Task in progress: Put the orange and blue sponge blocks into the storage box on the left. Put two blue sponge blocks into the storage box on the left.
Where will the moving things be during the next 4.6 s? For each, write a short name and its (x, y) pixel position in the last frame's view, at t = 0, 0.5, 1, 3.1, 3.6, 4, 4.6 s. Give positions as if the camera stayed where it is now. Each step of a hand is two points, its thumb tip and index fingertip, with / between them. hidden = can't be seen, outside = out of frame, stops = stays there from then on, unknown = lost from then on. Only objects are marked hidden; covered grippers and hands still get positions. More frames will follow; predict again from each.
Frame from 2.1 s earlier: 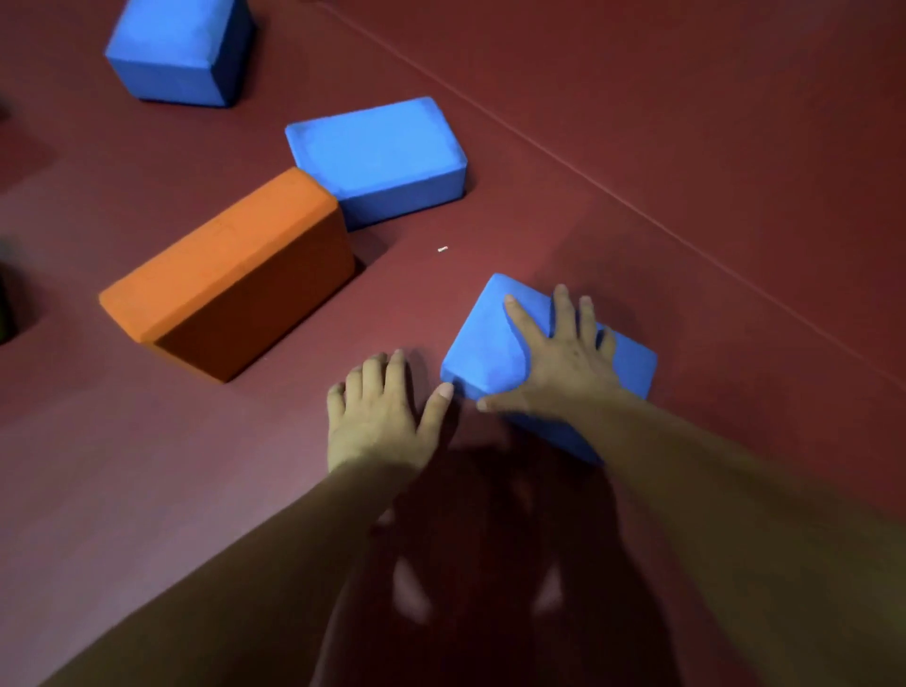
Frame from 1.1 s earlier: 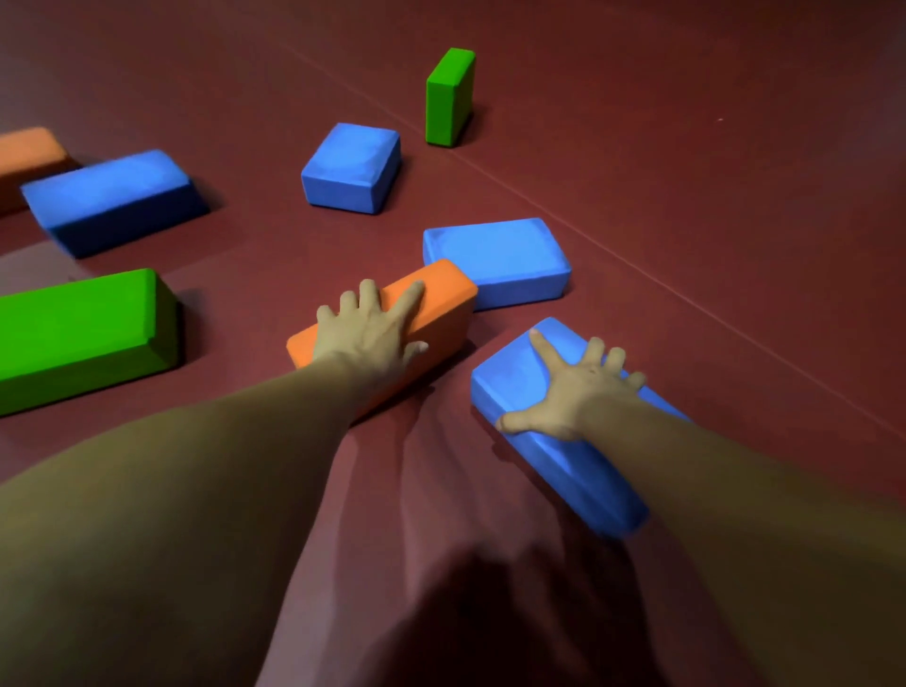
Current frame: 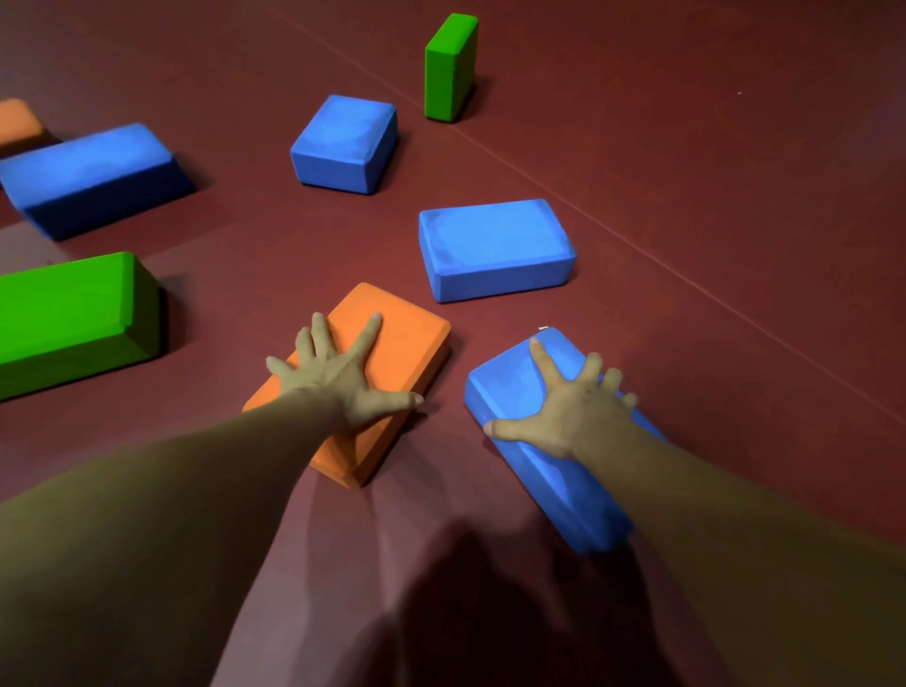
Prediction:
orange sponge block: (357, 382) (370, 383) (874, 437) hidden hidden hidden hidden
blue sponge block: (565, 436) (591, 470) outside hidden hidden hidden hidden
left hand: (426, 398)/(374, 311) (466, 376)/(390, 291) unknown
right hand: (483, 427)/(538, 339) (538, 409)/(624, 330) unknown

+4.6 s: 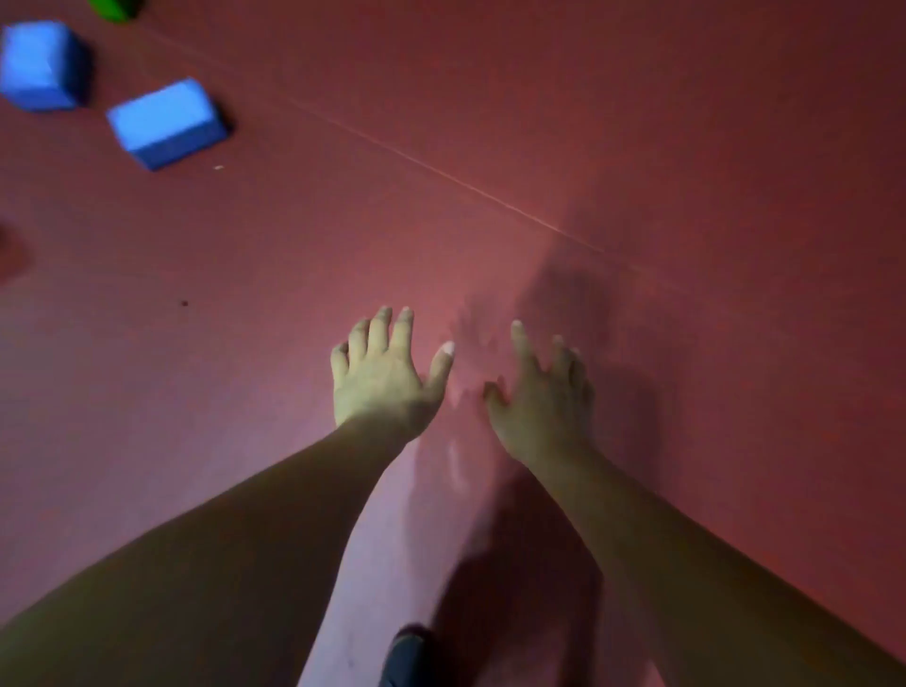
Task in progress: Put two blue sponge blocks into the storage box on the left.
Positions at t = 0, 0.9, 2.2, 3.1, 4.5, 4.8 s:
blue sponge block: (41, 65) (41, 65) (41, 65) (41, 58) (83, 109) (102, 100)
left hand: (447, 343)/(407, 304) (187, 40)/(146, 54) outside/(69, 24) (109, 83)/(118, 122) (116, 114)/(113, 151) (130, 109)/(131, 141)
right hand: (489, 380)/(524, 318) (260, 74)/(252, 30) outside (75, 61)/(15, 58) (109, 99)/(47, 117) (120, 97)/(65, 114)

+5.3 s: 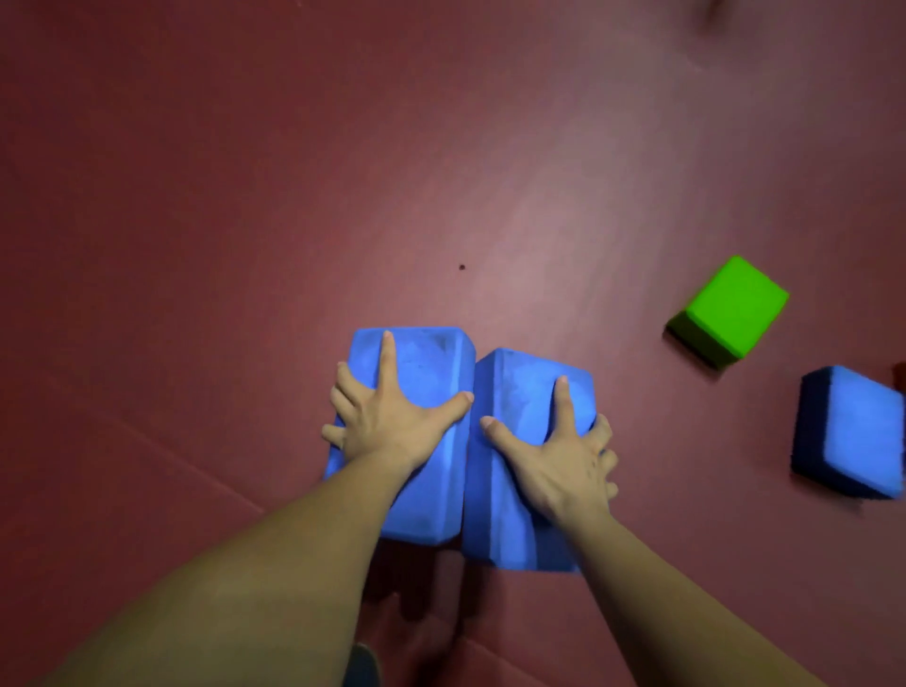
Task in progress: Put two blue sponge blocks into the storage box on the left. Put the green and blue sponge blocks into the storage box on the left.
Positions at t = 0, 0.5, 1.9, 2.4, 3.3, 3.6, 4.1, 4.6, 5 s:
blue sponge block: (402, 432) (99, 161) outside outside outside outside hidden hidden hidden
blue sponge block: (532, 460) (292, 160) outside outside outside outside hidden hidden hidden
left hand: (471, 394)/(384, 332) (116, 15)/outside outside outside outside outside outside outside outside/(437, 8)
right hand: (486, 422)/(564, 378) (140, 27)/outside outside outside outside outside outside outside (398, 23)/(423, 63)

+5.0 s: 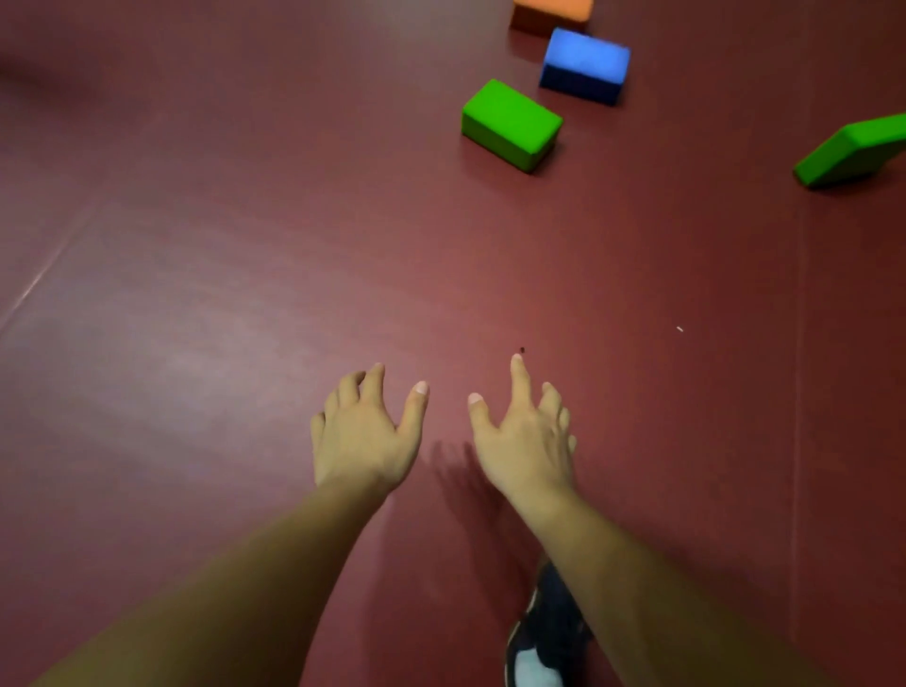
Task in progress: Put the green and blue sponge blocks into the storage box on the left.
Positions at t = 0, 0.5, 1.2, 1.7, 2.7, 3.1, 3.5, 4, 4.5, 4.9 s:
green sponge block: (511, 125) (511, 125) (511, 125) (511, 125) (523, 99) (522, 98) (512, 95) (507, 102) (513, 97) (440, 94)
blue sponge block: (585, 65) (585, 65) (585, 65) (585, 65) (583, 83) (582, 87) (569, 82) (563, 82) (561, 46) (484, 1)
left hand: (419, 385)/(378, 363) (590, 162)/(541, 158) (589, 7)/(539, 17) (574, 63)/(528, 80) (554, 79)/(510, 70) (550, 79)/(503, 71) (538, 73)/(491, 70) (529, 80)/(485, 75) (528, 60)/(473, 83) (438, 28)/(366, 84)
right hand: (477, 393)/(525, 352) (614, 188)/(638, 161) (612, 16)/outside (593, 64)/(594, 35) (565, 86)/(560, 51) (565, 88)/(560, 53) (546, 78)/(547, 49) (539, 79)/(540, 49) (536, 53)/(522, 18) (454, 20)/outside

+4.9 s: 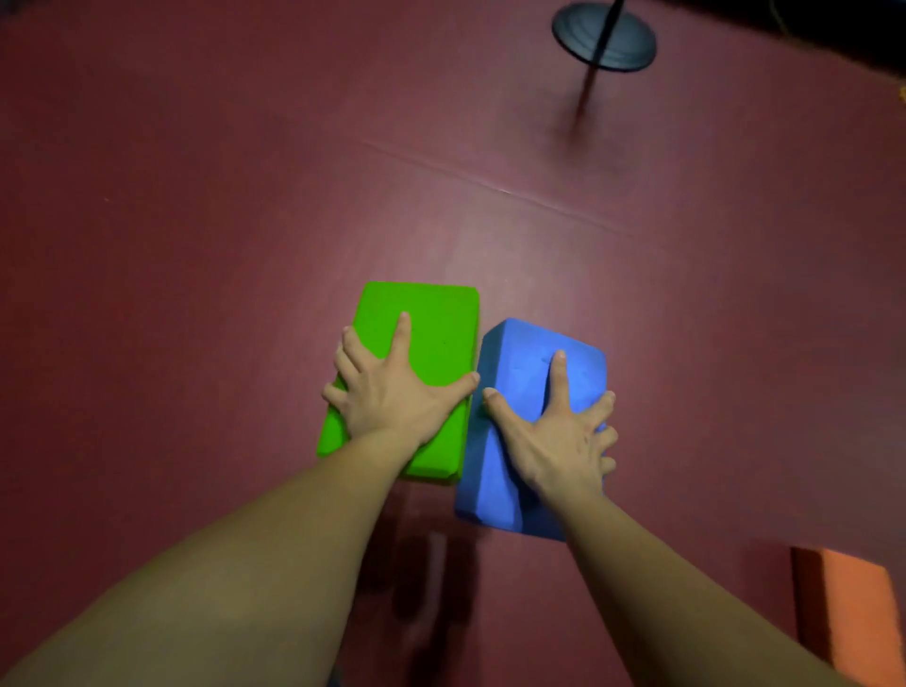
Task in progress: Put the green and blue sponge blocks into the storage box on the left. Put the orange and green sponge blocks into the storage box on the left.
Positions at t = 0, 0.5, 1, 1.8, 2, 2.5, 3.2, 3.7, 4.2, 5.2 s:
green sponge block: (403, 380) (136, 292) outside outside outside outside outside outside outside hidden
blue sponge block: (535, 428) (271, 272) (6, 127) outside outside outside outside outside outside hidden
left hand: (478, 373)/(400, 308) (118, 219)/(26, 191) outside outside outside outside outside outside outside outside/(199, 8)
right hand: (487, 390)/(562, 350) (172, 226)/(251, 178) outside outside outside outside outside outside outside (148, 57)/(186, 90)

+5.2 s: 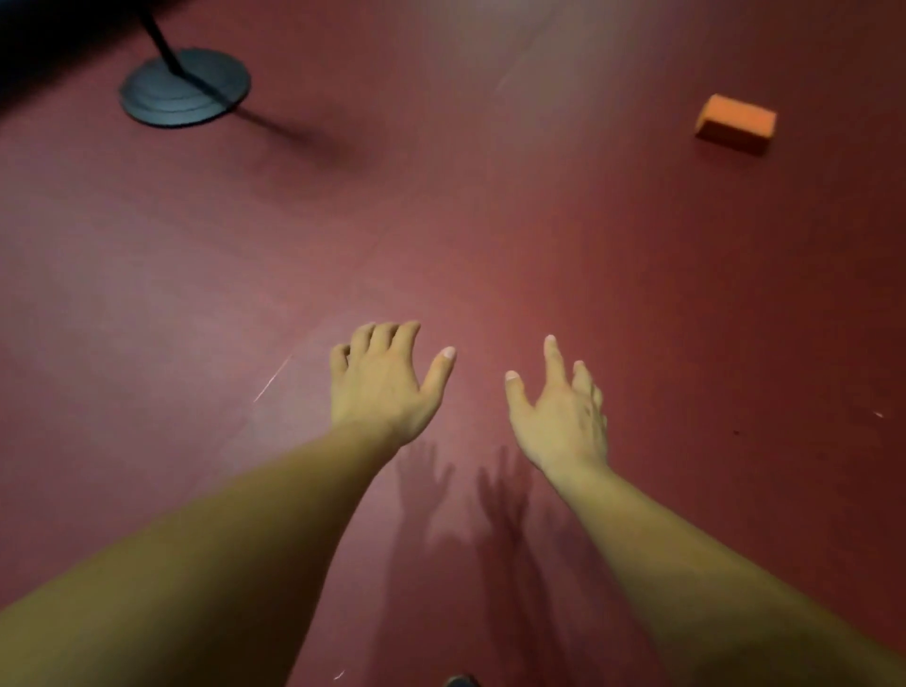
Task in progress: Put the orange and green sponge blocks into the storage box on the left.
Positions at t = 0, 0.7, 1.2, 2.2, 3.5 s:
left hand: (447, 349)/(416, 326) (676, 203)/(641, 193) (779, 112)/(743, 110) (806, 63)/(792, 50) unknown
right hand: (515, 370)/(560, 332) (702, 234)/(741, 222) (790, 142)/(822, 136) (813, 80)/(838, 81) (897, 121)/outside

